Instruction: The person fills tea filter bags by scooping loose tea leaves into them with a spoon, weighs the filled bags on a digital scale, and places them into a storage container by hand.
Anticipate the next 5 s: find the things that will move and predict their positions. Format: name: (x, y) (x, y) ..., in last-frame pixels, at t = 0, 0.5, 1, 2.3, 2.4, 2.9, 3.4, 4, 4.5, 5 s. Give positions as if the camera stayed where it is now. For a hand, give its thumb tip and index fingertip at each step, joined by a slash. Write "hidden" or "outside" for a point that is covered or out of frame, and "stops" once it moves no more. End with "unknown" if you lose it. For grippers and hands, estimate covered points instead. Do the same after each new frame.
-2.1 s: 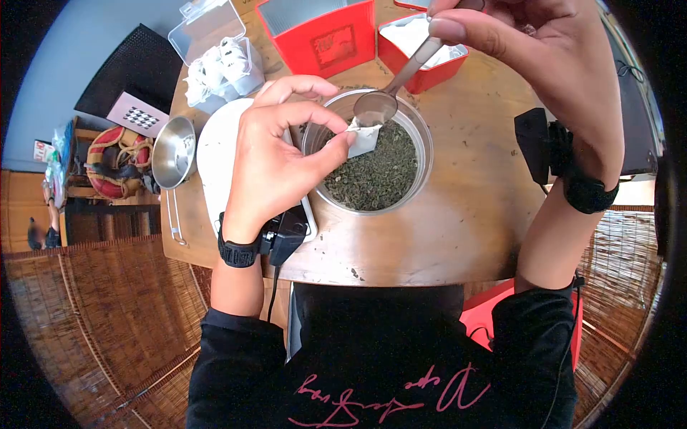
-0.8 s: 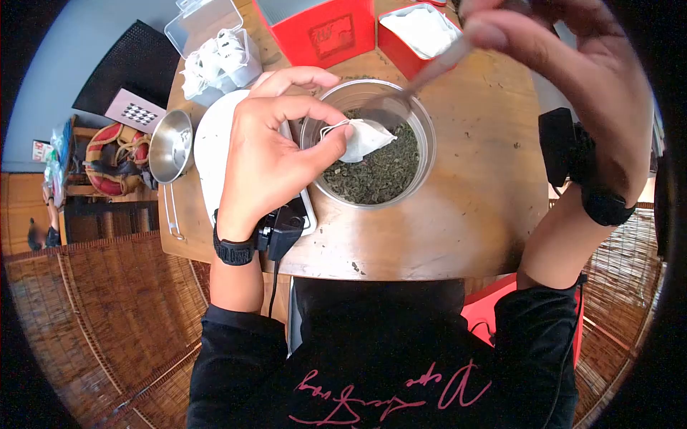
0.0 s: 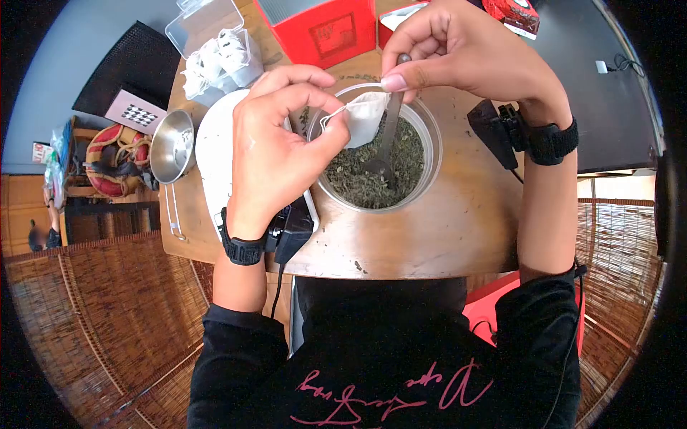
metal spoon: (391, 122) (418, 75) (408, 57) (422, 60) (424, 68) (402, 72) (420, 86) (420, 77) (418, 73) (415, 71)
white drawstring tea filter bag: (364, 118) (364, 134) (368, 130) (369, 131) (369, 131) (366, 132) (366, 139) (369, 135) stops
left hand: (334, 119)/(332, 110) (338, 135)/(337, 123) (341, 136)/(338, 123) (340, 130)/(339, 121) (340, 133)/(338, 124) (337, 135)/(337, 126) (340, 132)/(340, 124) (343, 131)/(341, 121) (343, 132)/(342, 121) (352, 131)/(349, 118)
right hand: (399, 89)/(394, 88) (450, 10)/(437, 8) outside (472, 15)/outside (472, 31)/(465, 4) (352, 1)/outside (463, 39)/(464, 18) (460, 23)/(449, 0) (449, 28)/(452, 9) (451, 42)/(450, 21)

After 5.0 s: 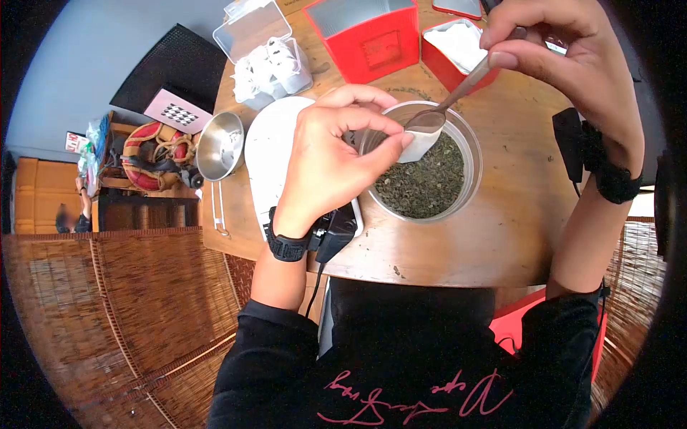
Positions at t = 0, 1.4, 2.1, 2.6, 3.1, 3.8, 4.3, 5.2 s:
metal spoon: (459, 91) (459, 80) (462, 100) (435, 142) (436, 137) (461, 72) (459, 77) (422, 151)
white drawstring tea filter bag: (419, 144) (415, 147) (415, 129) (409, 140) (411, 143) (419, 152) (420, 151) (406, 143)
left hand: (399, 141)/(397, 129) (404, 145)/(409, 116) (392, 126)/(391, 112) (383, 130)/(385, 118) (388, 143)/(391, 129) (391, 146)/(399, 135) (392, 146)/(402, 135) (388, 139)/(390, 124)
right hand: (489, 66)/(488, 46) (464, 56)/(471, 51) (468, 72)/(467, 64) (433, 117)/(433, 118) (439, 83)/(434, 91) (495, 9)/(487, 25) (489, 17)/(475, 20) (421, 105)/(420, 114)

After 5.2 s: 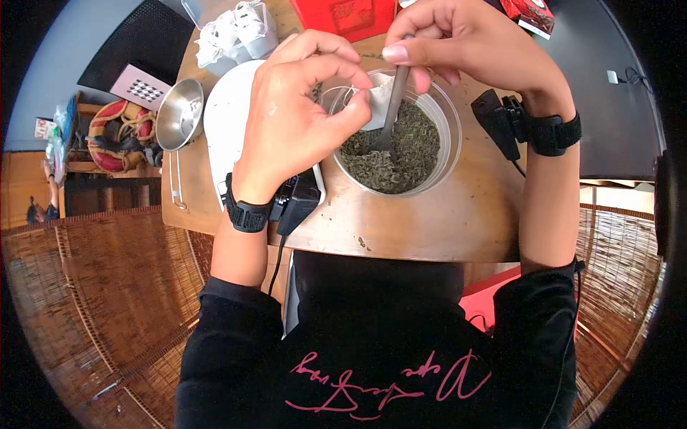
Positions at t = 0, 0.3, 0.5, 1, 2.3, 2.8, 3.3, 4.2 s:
metal spoon: (393, 109) (412, 101) (441, 72) (430, 43) (409, 119) (429, 90) (443, 38) (453, 41)
white drawstring tea filter bag: (375, 103) (380, 103) (381, 105) (386, 118) (388, 113) (391, 109) (397, 114) (397, 114)
left hand: (355, 98)/(358, 82) (355, 98)/(360, 84) (355, 109)/(362, 96) (359, 120)/(373, 110) (358, 116)/(368, 107) (363, 115)/(377, 104) stops
right hand: (394, 59)/(392, 71) (416, 29)/(416, 44) (457, 4)/(452, 18) outside (398, 72)/(406, 80) (430, 22)/(427, 40) outside outside

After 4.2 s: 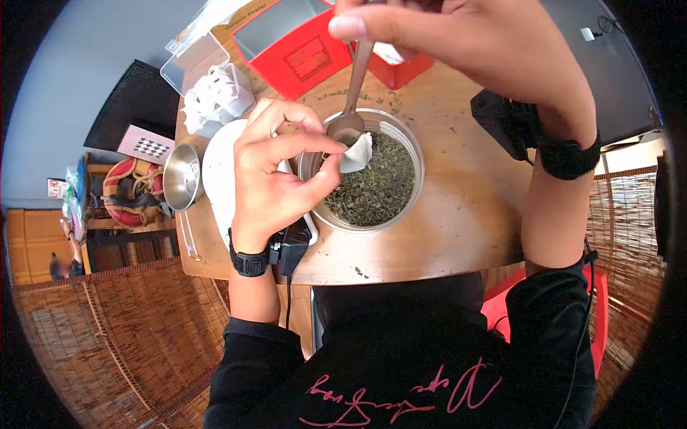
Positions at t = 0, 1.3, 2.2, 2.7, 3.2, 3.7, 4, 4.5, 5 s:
metal spoon: (355, 86) (366, 146) (378, 55) (364, 61) (359, 69) (349, 86) (357, 136) (338, 158) (372, 128)
white drawstring tea filter bag: (356, 152) (349, 148) (353, 148) (353, 149) (352, 150) (353, 152) (345, 147) stops
left hand: (325, 162)/(338, 146) (327, 152)/(332, 139) (324, 156)/(334, 141) (324, 156)/(335, 141) (324, 156)/(333, 140) (325, 154)/(331, 142) (322, 150)/(323, 138) stops
right hand: (350, 31)/(359, 33) (351, 117)/(354, 124) outside/(391, 5) (364, 5)/(355, 7) (362, 2)/(354, 9) (349, 21)/(353, 23) (334, 71)/(345, 77) (336, 121)/(350, 118) (368, 106)/(373, 92)

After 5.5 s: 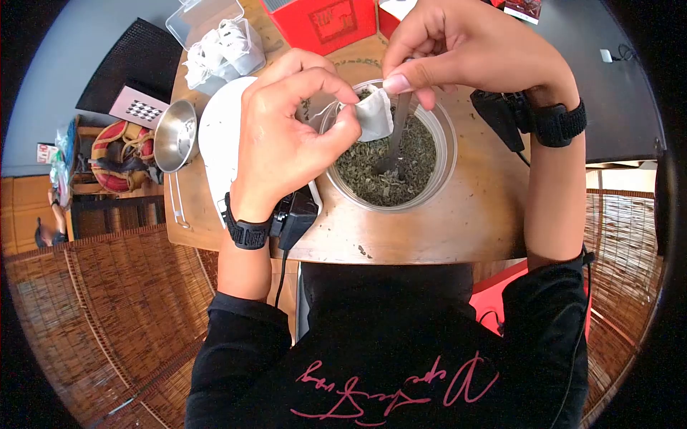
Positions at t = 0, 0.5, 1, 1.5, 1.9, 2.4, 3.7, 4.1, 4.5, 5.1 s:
metal spoon: (398, 129) (405, 125) (435, 57) (420, 28) (419, 24) (417, 25) (426, 21) (441, 104) (403, 126) (391, 129)
left hand: (343, 111)/(345, 96) (342, 111)/(347, 95) (349, 117)/(359, 100) (349, 119)/(361, 102) (351, 118)/(361, 103) (349, 118)/(360, 105) (351, 117)/(363, 102) (353, 96)/(357, 89) (344, 94)/(355, 81) (341, 104)/(340, 85)
right hand: (397, 91)/(388, 97) (402, 65)/(397, 78) outside/(456, 0) outside outside outside outside (436, 48)/(450, 46) (414, 113)/(429, 78) (396, 92)/(397, 74)

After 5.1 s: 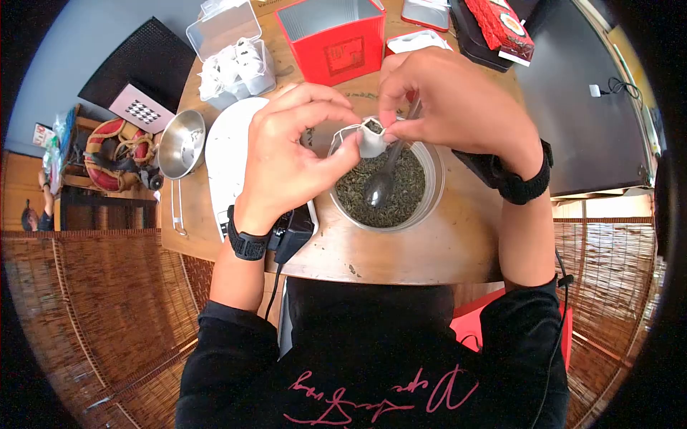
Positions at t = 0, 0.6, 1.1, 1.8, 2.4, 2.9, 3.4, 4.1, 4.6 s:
white drawstring tea filter bag: (370, 139) (362, 141) (375, 144) (374, 144) (367, 141) (390, 117) (400, 62) outside hidden
left hand: (349, 136)/(350, 119) (356, 124)/(356, 113) (346, 116)/(344, 106) (326, 102)/(323, 93) (325, 101)/(317, 95) (389, 164)/(379, 104) (368, 132)/(362, 96) (363, 129)/(362, 104) (360, 127)/(363, 105)
right hand: (396, 129)/(399, 114) (373, 129)/(379, 106) (382, 127)/(378, 114) (372, 148)/(367, 121) (379, 129)/(377, 106) (402, 104)/(389, 71) (417, 47)/(412, 33) outside (406, 62)/(417, 61)

